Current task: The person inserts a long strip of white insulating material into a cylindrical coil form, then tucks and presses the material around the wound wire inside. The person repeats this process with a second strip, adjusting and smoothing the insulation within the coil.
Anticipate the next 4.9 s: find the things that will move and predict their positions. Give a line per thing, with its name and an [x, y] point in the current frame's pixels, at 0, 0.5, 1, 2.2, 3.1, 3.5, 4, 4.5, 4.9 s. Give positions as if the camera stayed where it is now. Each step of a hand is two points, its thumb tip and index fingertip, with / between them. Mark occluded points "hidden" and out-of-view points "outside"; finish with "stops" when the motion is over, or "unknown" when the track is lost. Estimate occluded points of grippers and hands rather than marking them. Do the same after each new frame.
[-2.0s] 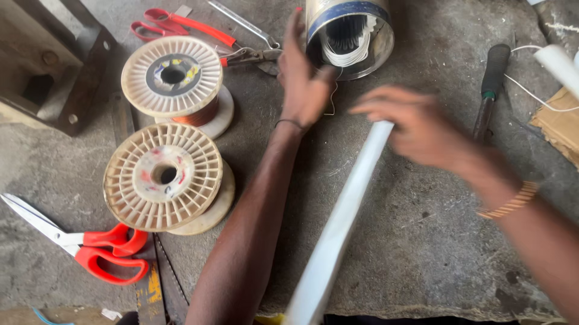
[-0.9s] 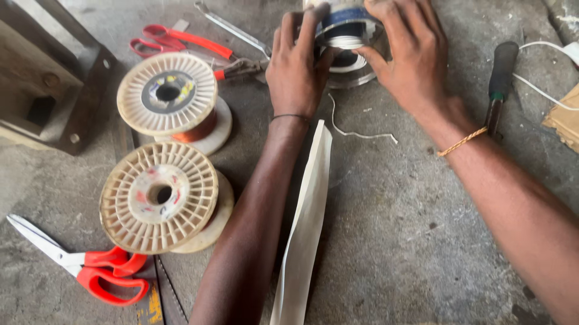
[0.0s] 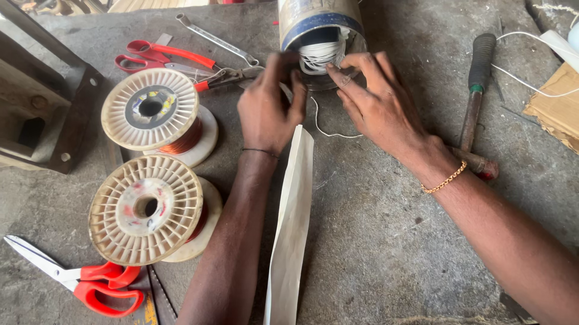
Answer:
left hand: [294, 72]/[291, 59] [312, 86]/[310, 73] [315, 85]/[313, 70] [315, 73]/[301, 66] [315, 73]/[304, 69] [316, 67]/[305, 62] [305, 59]/[295, 58] [319, 84]/[313, 68] [311, 79]/[310, 63]
right hand: [339, 100]/[328, 72] [342, 88]/[337, 64] [337, 92]/[337, 77] [338, 74]/[343, 64] [344, 85]/[337, 74] [353, 71]/[342, 51] [346, 86]/[333, 60] [335, 87]/[336, 75] [334, 78]/[333, 68]

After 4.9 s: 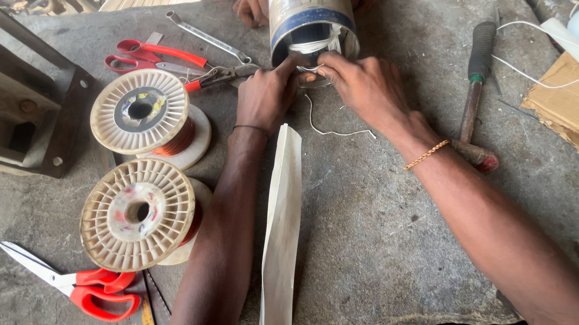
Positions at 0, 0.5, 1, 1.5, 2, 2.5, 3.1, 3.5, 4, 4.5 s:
left hand: [301, 76]/[300, 60] [300, 72]/[303, 61] [302, 68]/[300, 51] [307, 67]/[300, 62] [298, 69]/[300, 55] [278, 54]/[267, 71] [312, 67]/[284, 60] [300, 67]/[283, 61] [303, 67]/[277, 48] [269, 68]/[245, 33]
right hand: [325, 75]/[323, 65] [322, 77]/[324, 71] [326, 65]/[328, 63] [322, 71]/[328, 70] [328, 66]/[326, 53] [337, 69]/[332, 59] [344, 91]/[326, 78] [341, 93]/[325, 81] [341, 84]/[330, 81] [334, 83]/[320, 66]

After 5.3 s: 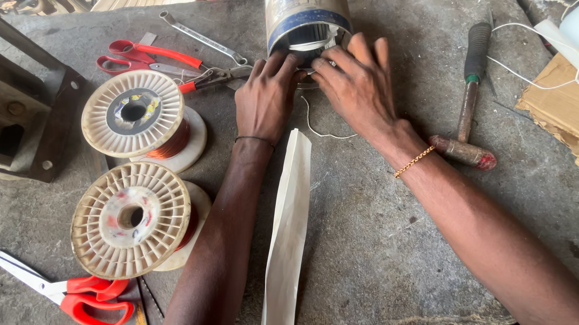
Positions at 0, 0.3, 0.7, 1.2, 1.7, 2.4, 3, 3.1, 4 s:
left hand: [302, 78]/[295, 61] [305, 68]/[296, 57] [279, 70]/[275, 66] [293, 59]/[268, 49] [296, 66]/[270, 51] [308, 69]/[298, 38] [300, 76]/[298, 62] [298, 77]/[297, 63] [284, 60]/[280, 58]
right hand: [317, 79]/[322, 66] [321, 69]/[329, 64] [332, 83]/[321, 69] [328, 81]/[319, 71] [332, 76]/[323, 65] [331, 78]/[322, 49] [318, 77]/[318, 62] [319, 76]/[321, 65] [325, 72]/[317, 58]

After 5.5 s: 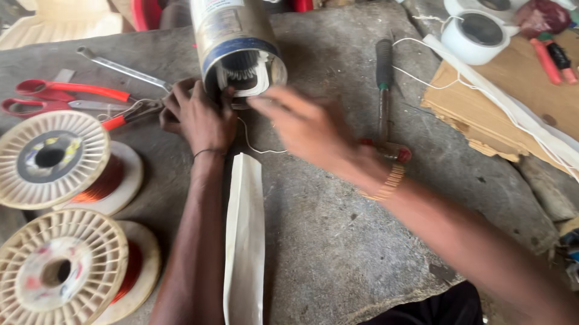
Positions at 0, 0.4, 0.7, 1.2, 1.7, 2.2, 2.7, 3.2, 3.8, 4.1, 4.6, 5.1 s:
metal cylindrical stator with blue band: [239, 52] [242, 56] [239, 63] [243, 63] [238, 67] [243, 67] [242, 66] [243, 62] [235, 73] stops
long white insulation strip: [244, 242] [244, 242] [244, 242] [244, 242] [244, 242] [244, 242] [244, 242] [244, 242] [215, 324] outside [339, 237] [401, 199]
long white insulation strip: [511, 107] [485, 85] [460, 108] [394, 171] [285, 196] [270, 202] [263, 204] [261, 201] [242, 252] stops
left hand: [229, 94]/[211, 87] [230, 88]/[197, 68] [229, 88]/[198, 73] [218, 86]/[201, 71] [212, 84]/[196, 72] [212, 85]/[199, 71] [209, 85]/[200, 70] [198, 85]/[203, 73] [249, 228]/[216, 202] [160, 199]/[174, 197] [257, 64]/[269, 78] [264, 57]/[269, 69]
right hand: [278, 116]/[263, 103] [456, 68]/[476, 51] [439, 71]/[455, 55] [355, 99]/[352, 91] [257, 106]/[244, 76] [243, 100]/[231, 74] [237, 96]/[228, 72] [220, 46]/[222, 27] [288, 177]/[288, 137] [380, 189]/[356, 121] [343, 156]/[314, 99] [317, 106]/[292, 67]

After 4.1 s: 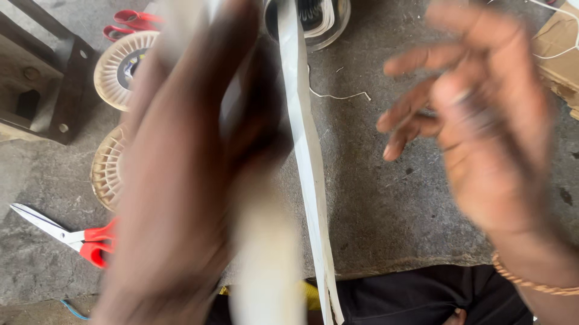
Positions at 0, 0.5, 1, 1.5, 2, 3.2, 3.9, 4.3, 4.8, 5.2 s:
metal cylindrical stator with blue band: [309, 16] [309, 16] [309, 16] [309, 16] [309, 16] [321, 9] [318, 10] [318, 19] [320, 29] [313, 31]
long white insulation strip: [264, 235] [388, 187] [466, 154] [430, 150] [421, 144] [391, 173] [319, 150] [361, 154] [344, 137] [344, 137]
long white insulation strip: [308, 158] [308, 158] [308, 158] [308, 158] [308, 158] [308, 158] [286, 151] [300, 155] [310, 143] [310, 143]
left hand: [235, 89]/[244, 96] outside/[340, 17] outside/[341, 6] [375, 4]/[366, 10] outside [311, 26]/[264, 2] [308, 26]/[265, 5] [305, 25]/[271, 6] [294, 29]/[287, 27] [299, 52]/[259, 17]
right hand: [466, 97]/[446, 31] [413, 94]/[389, 35] [390, 43]/outside [408, 36]/[392, 25] [384, 69]/[373, 29] [366, 60]/[348, 18] [320, 64]/outside [347, 52]/[346, 65] [350, 23]/[341, 38] [350, 35]/[364, 16]

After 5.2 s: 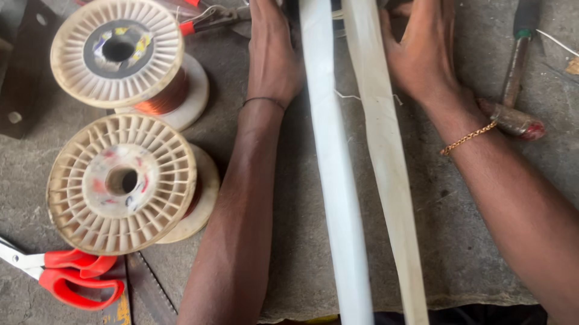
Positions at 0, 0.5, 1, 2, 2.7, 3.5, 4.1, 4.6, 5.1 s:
metal cylindrical stator with blue band: [337, 11] [338, 4] outside outside outside outside outside outside [342, 0]
left hand: [316, 36]/outside [295, 27]/outside [298, 24]/outside [287, 5]/outside [281, 9]/outside [284, 7]/outside [294, 0]/outside [293, 4]/outside [291, 7]/outside
right hand: [380, 20]/outside [383, 2]/outside [381, 7]/outside [370, 12]/[373, 19] [371, 12]/[371, 8] [373, 14]/[372, 4] [378, 8]/[377, 12] [377, 8]/outside [377, 11]/[378, 12]

